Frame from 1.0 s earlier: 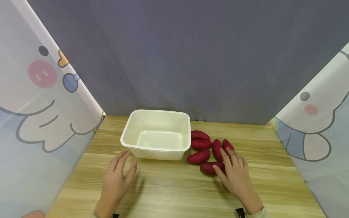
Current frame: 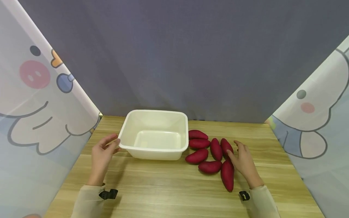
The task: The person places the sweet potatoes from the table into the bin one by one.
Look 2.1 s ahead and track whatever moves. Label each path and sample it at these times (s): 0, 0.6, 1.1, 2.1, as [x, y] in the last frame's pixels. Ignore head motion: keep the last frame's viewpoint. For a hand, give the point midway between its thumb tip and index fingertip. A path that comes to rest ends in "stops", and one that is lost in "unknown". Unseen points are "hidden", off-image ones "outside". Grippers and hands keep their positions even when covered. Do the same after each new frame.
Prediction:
red sweet potato: [227, 148] [227, 149] [226, 146] [189, 114]
right hand: [234, 148] [232, 150] [232, 146] [193, 114]

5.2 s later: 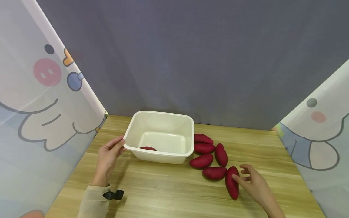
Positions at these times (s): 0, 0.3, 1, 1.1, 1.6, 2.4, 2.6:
red sweet potato: [232, 183] [232, 183] [232, 182] [233, 182] [232, 169] [213, 134] [203, 126]
right hand: [238, 174] [239, 177] [238, 177] [238, 176] [237, 164] [217, 128] [207, 120]

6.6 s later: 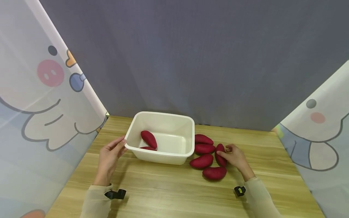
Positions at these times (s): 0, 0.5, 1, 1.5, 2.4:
red sweet potato: [221, 155] [221, 155] [221, 152] [217, 141] [185, 115]
right hand: [224, 152] [223, 153] [224, 149] [221, 138] [186, 111]

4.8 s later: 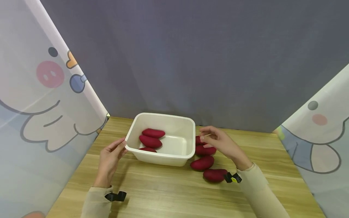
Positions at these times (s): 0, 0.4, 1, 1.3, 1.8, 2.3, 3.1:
red sweet potato: [215, 176] [215, 176] [215, 176] [215, 176] [215, 176] [216, 170] [210, 138]
right hand: [201, 136] [218, 157] [223, 176] [221, 179] [222, 179] [225, 173] [219, 139]

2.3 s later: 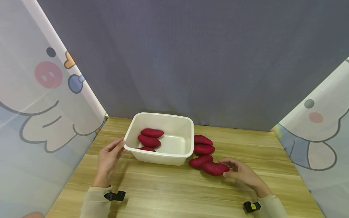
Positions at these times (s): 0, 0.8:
red sweet potato: [215, 169] [208, 137]
right hand: [223, 171] [217, 138]

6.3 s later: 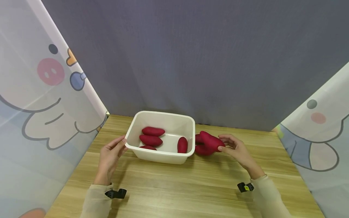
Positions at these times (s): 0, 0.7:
red sweet potato: [212, 142] [180, 115]
right hand: [220, 144] [187, 115]

